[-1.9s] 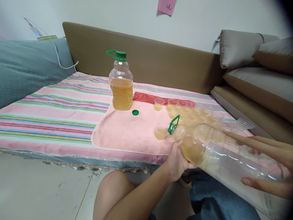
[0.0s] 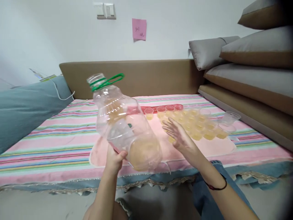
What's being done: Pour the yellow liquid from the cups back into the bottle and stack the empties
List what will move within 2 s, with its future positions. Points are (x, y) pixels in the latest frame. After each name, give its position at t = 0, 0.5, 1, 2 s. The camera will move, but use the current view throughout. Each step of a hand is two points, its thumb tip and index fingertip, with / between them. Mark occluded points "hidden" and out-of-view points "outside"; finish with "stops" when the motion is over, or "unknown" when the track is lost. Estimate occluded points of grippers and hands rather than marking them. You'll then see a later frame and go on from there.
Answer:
open clear bottle with red label and green handle: (127, 127) (117, 124) (108, 122) (106, 119)
small clear plastic cup: (153, 142) (153, 142) (153, 142) (151, 124)
right hand: (172, 143)/(169, 119) (171, 153)/(169, 143) (170, 160)/(167, 149) (166, 152)/(163, 147)

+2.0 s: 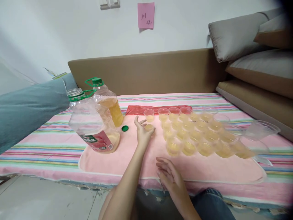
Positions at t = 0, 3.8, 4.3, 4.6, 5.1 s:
small clear plastic cup: hidden (253, 124) (262, 127) (284, 116) (179, 127)
right hand: (158, 170)/(157, 161) (255, 121)/(271, 113) (266, 123)/(291, 111) (291, 112)/outside (185, 137)/(188, 109)

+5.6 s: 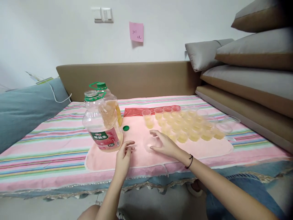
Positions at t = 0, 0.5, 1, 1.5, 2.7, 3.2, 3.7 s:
open clear bottle with red label and green handle: (103, 124) (103, 124) (102, 125) (100, 126) (164, 165) (215, 173) (206, 162)
left hand: (132, 146)/(134, 143) (116, 146)/(116, 142) (94, 141)/(92, 138) (116, 139)/(87, 136) (154, 197)/(161, 158) (171, 172)/(174, 149) (171, 153)/(174, 147)
right hand: (152, 148)/(150, 133) (152, 146)/(150, 131) (112, 141)/(120, 119) (108, 148)/(111, 130) (172, 190)/(179, 148) (230, 194)/(231, 154) (217, 177)/(214, 143)

